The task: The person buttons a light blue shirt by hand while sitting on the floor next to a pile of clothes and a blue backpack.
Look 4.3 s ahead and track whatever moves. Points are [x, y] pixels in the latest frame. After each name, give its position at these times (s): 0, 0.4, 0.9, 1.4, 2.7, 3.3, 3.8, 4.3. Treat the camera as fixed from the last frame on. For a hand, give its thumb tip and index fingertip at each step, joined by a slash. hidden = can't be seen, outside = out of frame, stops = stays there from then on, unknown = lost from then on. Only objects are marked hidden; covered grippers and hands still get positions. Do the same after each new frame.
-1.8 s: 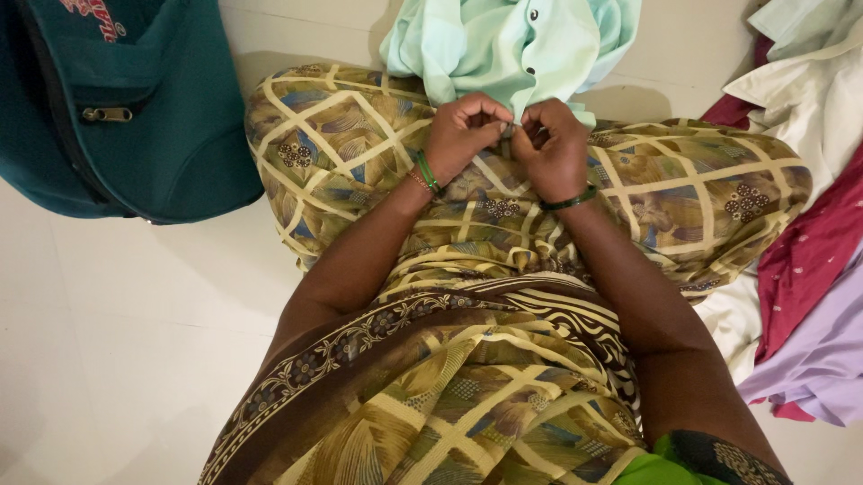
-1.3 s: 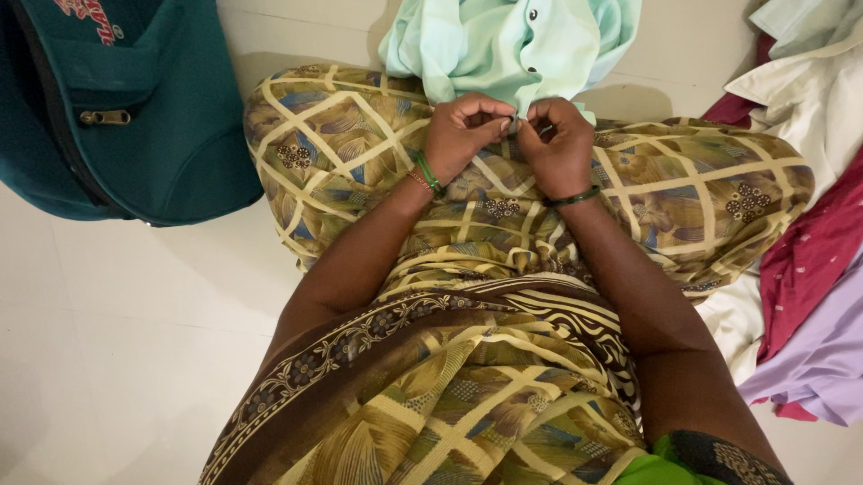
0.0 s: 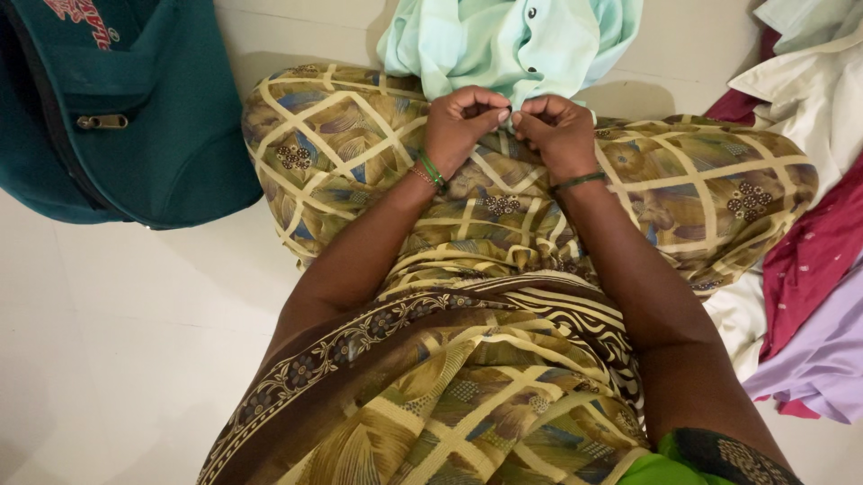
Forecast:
light blue shirt: [508, 47] [510, 46] [508, 44] [511, 44] [512, 49] [517, 41] [528, 38] [514, 29]
left hand: [504, 114]/[505, 103] [506, 105]/[508, 94] [515, 113]/[514, 87] [502, 97]/[501, 88] [483, 51]/[482, 29] [475, 28]/[473, 9] outside [509, 81]/[513, 72]
right hand: [516, 115]/[520, 114] [515, 110]/[521, 109] [512, 103]/[527, 105] [506, 104]/[522, 103] [546, 89]/[538, 79] [515, 91]/[526, 80] [517, 94]/[529, 80] [529, 79]/[530, 74]

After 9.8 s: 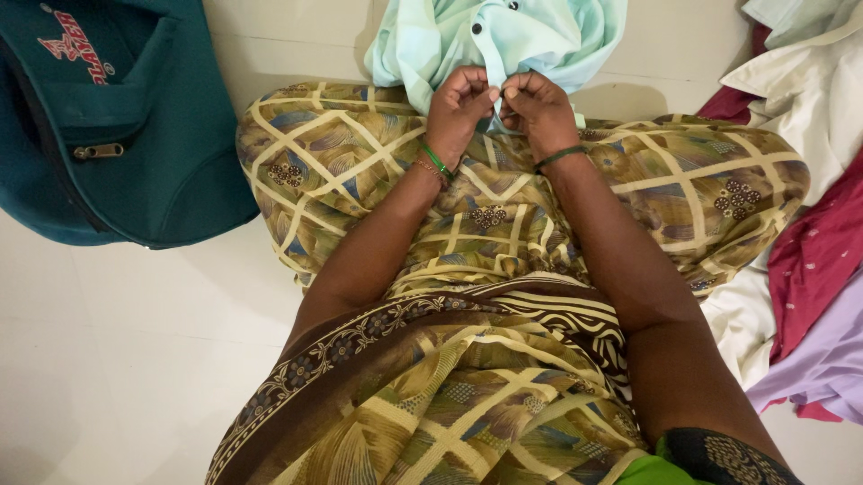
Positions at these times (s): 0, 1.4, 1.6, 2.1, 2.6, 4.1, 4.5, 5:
light blue shirt: [494, 47] [497, 3] [496, 2] [495, 11] [501, 43] [496, 68] stops
left hand: [496, 89]/[493, 79] [417, 16]/[418, 5] [422, 16]/[423, 4] [447, 18]/outside [477, 106]/[482, 86] [466, 100]/[478, 72] [466, 100]/[483, 104] [479, 124]/[483, 101]
right hand: [508, 87]/[506, 90] outside outside [575, 12]/outside [547, 135]/[549, 123] [595, 104]/[601, 58] [599, 97]/[614, 51] [595, 115]/[597, 105]

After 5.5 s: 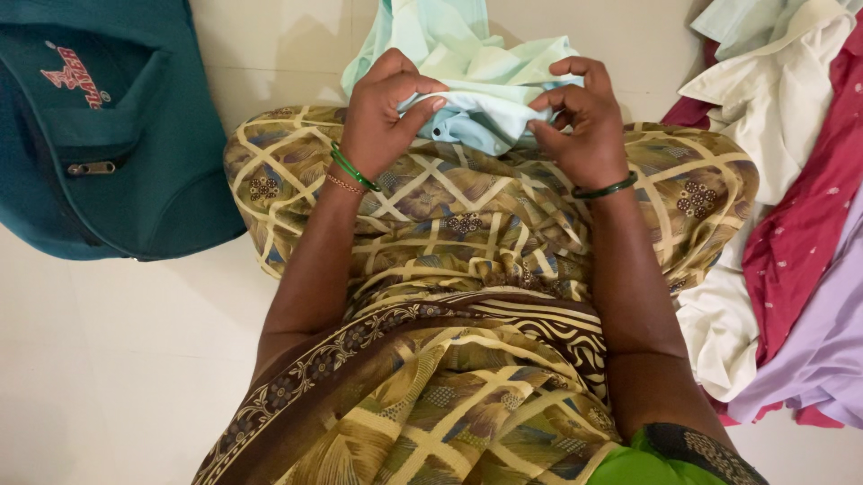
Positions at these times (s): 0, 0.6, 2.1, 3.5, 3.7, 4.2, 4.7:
left hand: [442, 103]/[442, 88] [452, 95]/[447, 81] [494, 119]/[494, 108] [458, 109]/[460, 89] [457, 100]/[457, 82] [456, 110]/[443, 76] [446, 110]/[451, 103]
right hand: [527, 129]/[534, 110] [588, 85]/[594, 79] [513, 150]/[513, 143] [481, 138]/[507, 105] [508, 97]/[518, 92] [541, 62]/[552, 61] [571, 44]/[585, 49]

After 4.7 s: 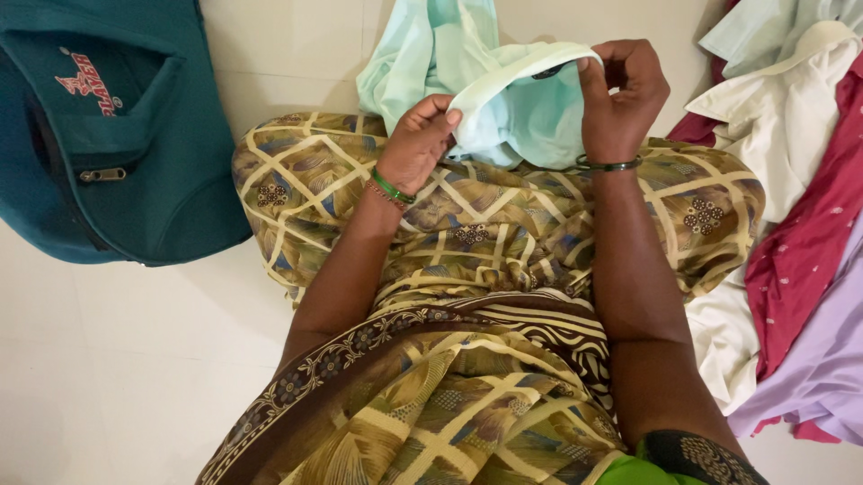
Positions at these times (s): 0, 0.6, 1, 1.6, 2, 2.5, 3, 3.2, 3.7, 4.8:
left hand: [458, 115]/[462, 108] [461, 114]/[456, 71] [470, 125]/[461, 105] [457, 121]/[467, 108] [472, 125]/[464, 101] [471, 147]/[466, 154] [455, 138]/[457, 130] [471, 138]/[463, 125] [475, 100]/[465, 98] [469, 92]/[475, 72]
right hand: [584, 55]/[597, 59] [605, 47]/[619, 52] [605, 44]/[618, 48] [601, 46]/[615, 49] [603, 44]/[617, 46] [606, 51]/[607, 44] [599, 59]/[598, 47] [598, 57]/[598, 46] [623, 47]/[626, 37] [572, 72]/[578, 60]

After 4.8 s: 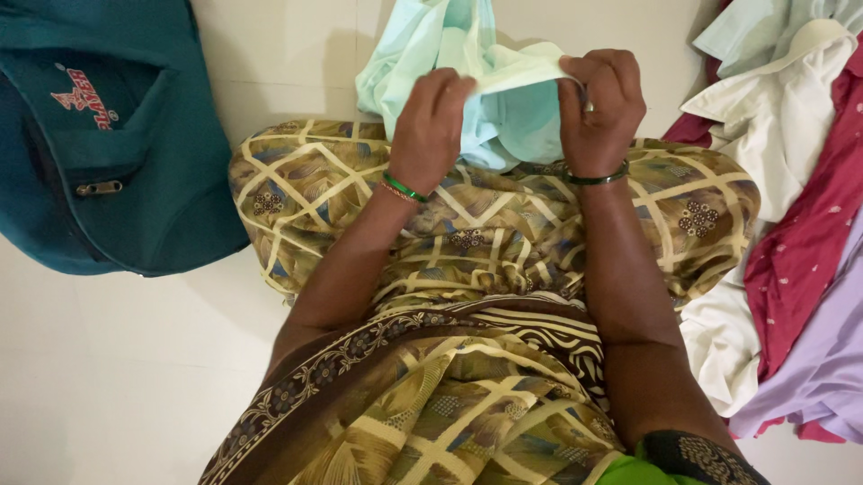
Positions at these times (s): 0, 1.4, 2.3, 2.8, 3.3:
light blue shirt: [479, 81] [487, 80] [470, 81] [464, 95] [466, 109]
left hand: [459, 98]/[465, 78] [444, 114]/[457, 29] [433, 114]/[448, 45] [413, 118]/[418, 49] [434, 153]/[416, 98]
right hand: [562, 76]/[567, 64] [516, 131]/[530, 120] [512, 105]/[538, 81] [567, 76]/[574, 79] [585, 129]/[592, 124]

